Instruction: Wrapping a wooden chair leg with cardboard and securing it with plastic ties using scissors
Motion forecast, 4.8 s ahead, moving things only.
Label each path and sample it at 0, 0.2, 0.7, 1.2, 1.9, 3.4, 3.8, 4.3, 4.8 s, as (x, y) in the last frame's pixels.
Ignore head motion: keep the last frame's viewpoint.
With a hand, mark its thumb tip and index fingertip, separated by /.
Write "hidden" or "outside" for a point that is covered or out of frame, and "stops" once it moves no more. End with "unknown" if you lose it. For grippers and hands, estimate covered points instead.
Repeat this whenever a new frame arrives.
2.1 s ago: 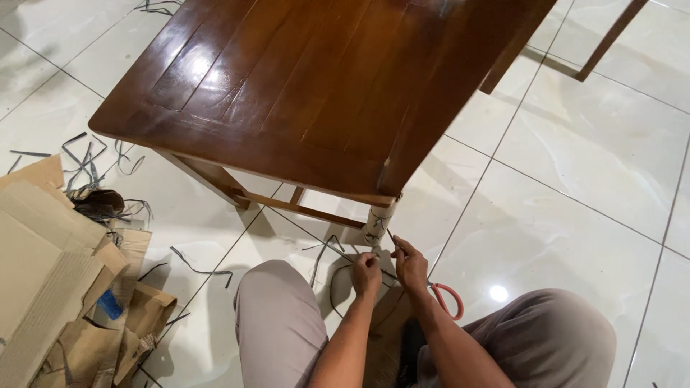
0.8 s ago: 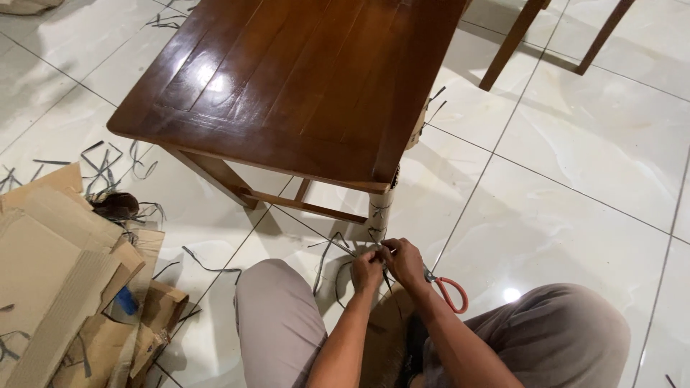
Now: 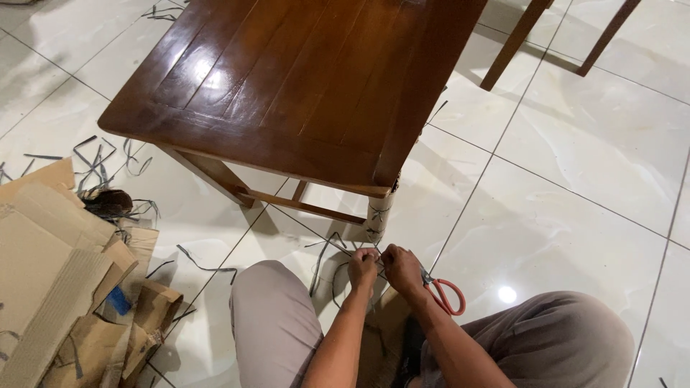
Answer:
dark plastic tie string: (379, 255) (376, 253) (375, 253) (374, 249) (373, 245) (367, 245) stops
left hand: (370, 255)/(376, 252) (369, 253)/(373, 245) (372, 244)/(374, 249) (372, 246)/(373, 250) (371, 250)/(371, 248) (349, 239)/(348, 243) (348, 236)/(349, 248) (351, 233)/(354, 241) (353, 240)/(355, 250)
right hand: (386, 261)/(387, 258) (384, 260)/(379, 252) (380, 249)/(380, 252) (376, 244)/(376, 244) (371, 237)/(373, 244) (386, 239)/(383, 246) (384, 243)/(384, 239) (376, 252)/(372, 248) (372, 250)/(367, 254)

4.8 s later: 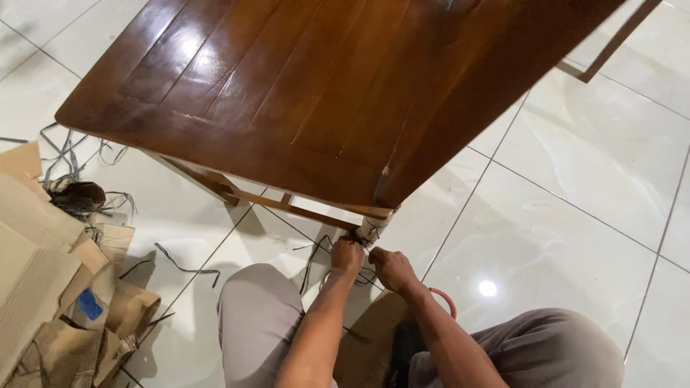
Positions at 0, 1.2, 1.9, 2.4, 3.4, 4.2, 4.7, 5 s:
left hand: (354, 243)/(356, 254) (360, 255)/(360, 250) (363, 254)/(360, 253) (362, 256)/(363, 255) (353, 240)/(356, 244) (368, 241)/(361, 247) (362, 244)/(356, 245) (362, 248)/(359, 247)

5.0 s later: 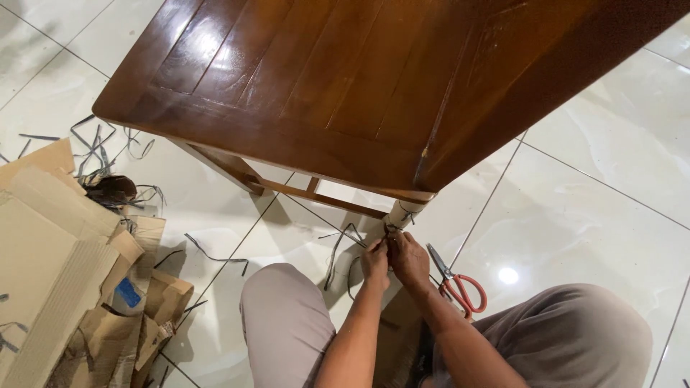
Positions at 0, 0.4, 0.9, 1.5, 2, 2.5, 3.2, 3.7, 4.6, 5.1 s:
red-handled scissors: (454, 280) (454, 280) (454, 280) (454, 280) (454, 280) (454, 280) (455, 274) (454, 279) (432, 283) (423, 276)
dark plastic tie string: (388, 238) (390, 237) (393, 238) (391, 236) (398, 245) (400, 246) (400, 256) (390, 256) stops
left hand: (383, 239)/(379, 238) (388, 234)/(382, 235) (381, 234)/(379, 233) (375, 224)/(387, 235) (386, 231)/(393, 233) (391, 230)/(392, 235) (393, 232)/(393, 239) (389, 240)/(388, 240) (385, 238)/(381, 238) (387, 237)/(380, 237)
right hand: (391, 244)/(390, 240) (393, 240)/(394, 241) (399, 241)/(398, 239) (402, 246)/(398, 241) (406, 254)/(403, 248) (406, 256)/(403, 251) (443, 273)/(444, 268) (447, 290)/(456, 285) (430, 288)/(423, 278) (424, 278)/(416, 272)

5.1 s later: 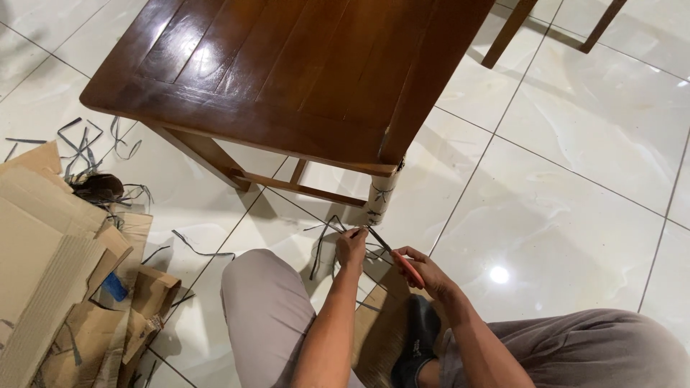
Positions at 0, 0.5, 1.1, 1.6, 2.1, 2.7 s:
red-handled scissors: (398, 258) (398, 258) (398, 258) (396, 256) (397, 264) (405, 274)
left hand: (367, 228)/(362, 229) (366, 228)/(360, 230) (370, 230)/(364, 232) (367, 231)/(362, 231) (367, 236)/(362, 233) (372, 243)/(368, 240)
right hand: (401, 262)/(394, 257) (401, 261)/(393, 256) (402, 263)/(394, 258) (401, 259)/(393, 255) (399, 276)/(397, 261) (410, 261)/(407, 254)

